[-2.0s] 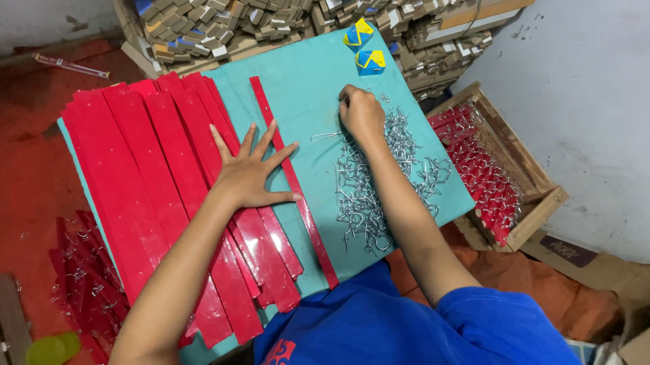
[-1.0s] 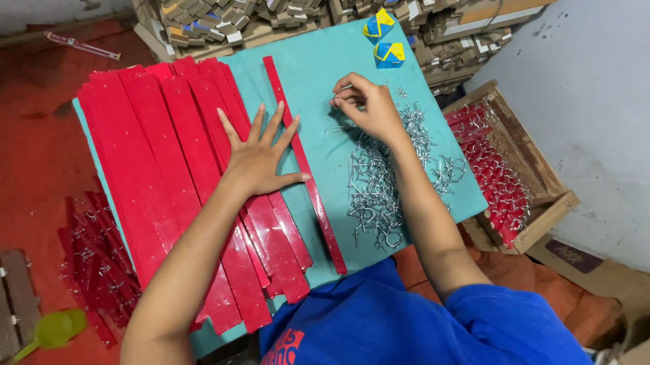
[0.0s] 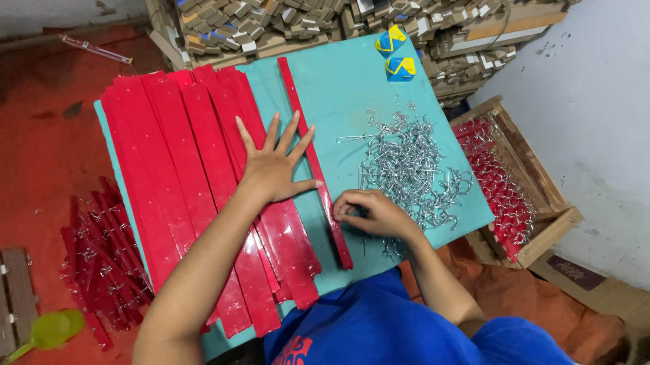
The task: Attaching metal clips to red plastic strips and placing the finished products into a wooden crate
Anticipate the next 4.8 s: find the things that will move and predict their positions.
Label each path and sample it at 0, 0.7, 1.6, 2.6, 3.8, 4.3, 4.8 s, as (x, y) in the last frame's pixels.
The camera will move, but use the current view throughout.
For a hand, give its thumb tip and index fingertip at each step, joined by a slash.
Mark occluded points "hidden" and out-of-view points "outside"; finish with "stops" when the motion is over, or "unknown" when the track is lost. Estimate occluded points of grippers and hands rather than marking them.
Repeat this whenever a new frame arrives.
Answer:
red plastic strip: (315, 164) (314, 155) (315, 156) (314, 151) (317, 158) (315, 157) (309, 150)
small metal clip: (333, 213) (332, 198) (332, 209) stops
left hand: (321, 185)/(314, 128) (330, 183)/(323, 131) (330, 198)/(325, 135) (324, 199)/(323, 138) (327, 199)/(328, 135) (327, 201)/(323, 140) (325, 203)/(327, 141)
right hand: (339, 220)/(335, 216) (334, 201)/(334, 198) (332, 211)/(343, 217) (332, 213)/(341, 214) (335, 223)/(329, 206) (336, 218)/(331, 210) (340, 222)/(335, 213)

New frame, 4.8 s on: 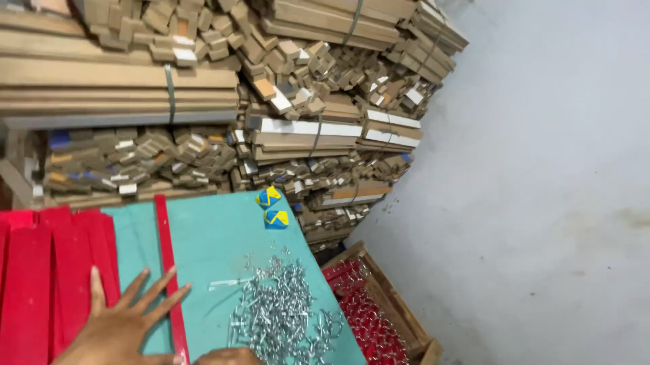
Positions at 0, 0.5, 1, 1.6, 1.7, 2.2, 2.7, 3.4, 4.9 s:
red plastic strip: (173, 294) (178, 298) (179, 294) (183, 296) (177, 295) (177, 298) (180, 302) (162, 319) (179, 294)
small metal clip: outside (191, 364) outside outside outside outside outside outside (185, 359)
left hand: (186, 359)/(194, 284) (186, 354)/(190, 282) (189, 356)/(190, 283) (191, 357)/(191, 284) (189, 356)/(189, 284) (185, 352)/(193, 277) (185, 352)/(194, 276) (169, 358)/(183, 280) (185, 352)/(190, 279)
right hand: outside outside outside outside outside outside outside outside outside/(190, 364)

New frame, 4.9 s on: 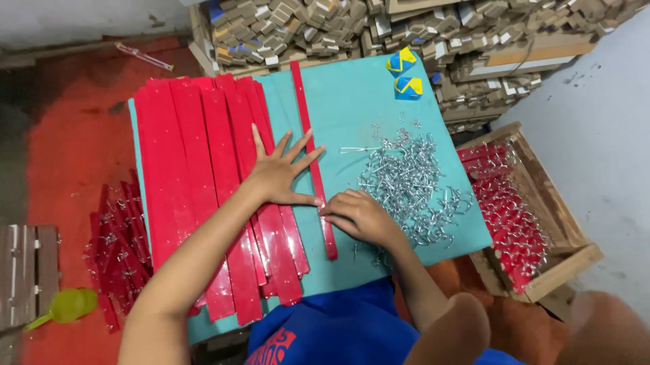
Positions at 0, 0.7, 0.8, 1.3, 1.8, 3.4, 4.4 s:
red plastic strip: (314, 162) (317, 161) (314, 156) (313, 162) (309, 160) (305, 146) (311, 166)
left hand: (321, 207)/(322, 151) (319, 203)/(325, 149) (321, 203)/(326, 148) (321, 206)/(324, 148) (321, 206)/(324, 150) (313, 192)/(320, 144) (320, 209)/(320, 151)

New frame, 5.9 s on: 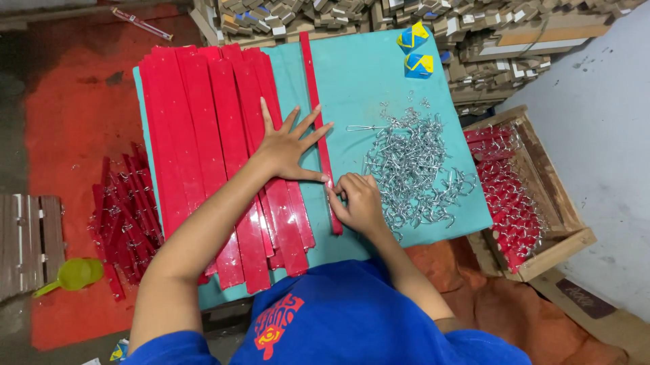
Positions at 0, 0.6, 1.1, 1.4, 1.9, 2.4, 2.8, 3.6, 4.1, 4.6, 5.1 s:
small metal clip: hidden hidden hidden hidden hidden hidden hidden (412, 110) (423, 117) (426, 125) (430, 106)
left hand: (329, 185)/(330, 128) (329, 185)/(331, 127) (328, 185)/(331, 127) (328, 185)/(330, 127) (325, 183)/(327, 128) (312, 186)/(312, 135) stops
right hand: (326, 193)/(337, 197) (327, 190)/(339, 196) (329, 190)/(338, 200) (357, 163)/(364, 169) (390, 140)/(394, 138) (397, 139)/(397, 138) (400, 121)/(405, 120) (412, 110)/(422, 113) (421, 121)/(425, 120) (426, 131)/(431, 123) (429, 108)/(436, 111)

